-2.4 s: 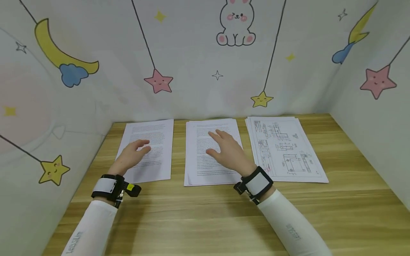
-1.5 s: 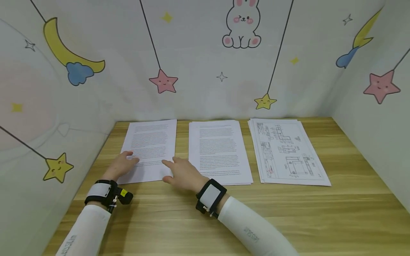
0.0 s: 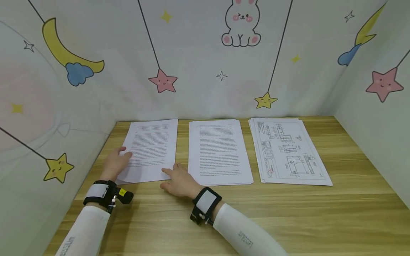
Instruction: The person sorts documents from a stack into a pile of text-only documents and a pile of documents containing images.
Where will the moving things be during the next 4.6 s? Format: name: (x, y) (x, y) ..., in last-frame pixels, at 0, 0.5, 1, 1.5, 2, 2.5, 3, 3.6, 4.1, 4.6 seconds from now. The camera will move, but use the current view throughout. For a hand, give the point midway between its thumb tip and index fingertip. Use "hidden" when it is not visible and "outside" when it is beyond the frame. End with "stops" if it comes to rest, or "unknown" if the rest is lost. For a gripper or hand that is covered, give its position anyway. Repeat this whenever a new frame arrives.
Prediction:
text-only printed sheets: (149, 150) (148, 150) (150, 143) (162, 142) (162, 143) (160, 144) (154, 146) (136, 147) (147, 138) (176, 136)
left hand: (125, 149) (122, 154) (124, 153) (136, 152) (126, 148) (125, 148) (132, 150) (117, 148) (129, 138) (157, 138)
right hand: (159, 176) (159, 174) (171, 156) (176, 150) (180, 152) (179, 153) (172, 154) (176, 148) (186, 140) (205, 136)

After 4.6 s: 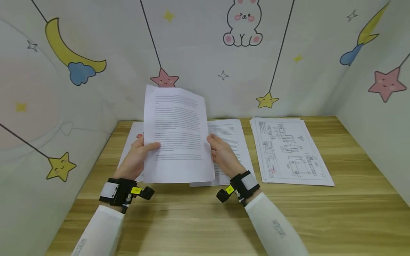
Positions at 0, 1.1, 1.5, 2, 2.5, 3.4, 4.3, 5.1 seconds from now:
text-only printed sheets: (177, 135) (220, 144) (221, 148) (221, 151) stops
left hand: (159, 137) (199, 145) (196, 149) (196, 151) (194, 154) (172, 148) (135, 153) (130, 153)
right hand: (206, 135) (239, 140) (239, 143) (238, 144) (238, 148) (226, 147) (175, 163) (161, 182)

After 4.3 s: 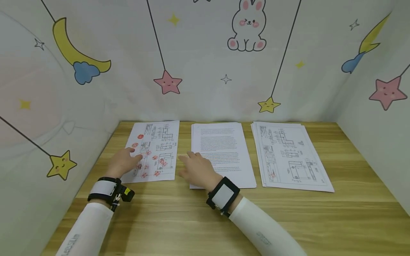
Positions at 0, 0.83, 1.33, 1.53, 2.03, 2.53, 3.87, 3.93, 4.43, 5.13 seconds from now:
red-stamped technical drawing sheets: (151, 151) (151, 151) (152, 151) (152, 151) (154, 151) (153, 150) (163, 143) (164, 143) (164, 143) (158, 146)
left hand: (136, 153) (131, 153) (124, 151) stops
right hand: (176, 164) (161, 183) (162, 184) (160, 182) (159, 173) (159, 175) (179, 154) (179, 154) (181, 155) (176, 157)

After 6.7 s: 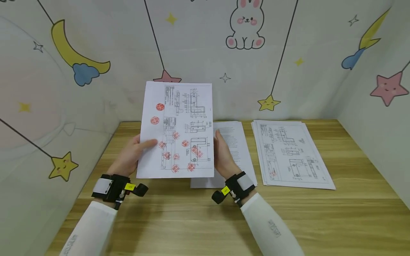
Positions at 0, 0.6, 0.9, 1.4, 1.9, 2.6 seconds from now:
red-stamped technical drawing sheets: (177, 129) (205, 148) (218, 150) (244, 149) (266, 147) (289, 151)
left hand: (156, 136) (184, 142) (197, 141) (220, 141) (236, 144) (257, 157)
right hand: (206, 131) (225, 138) (237, 138) (261, 137) (283, 138) (305, 142)

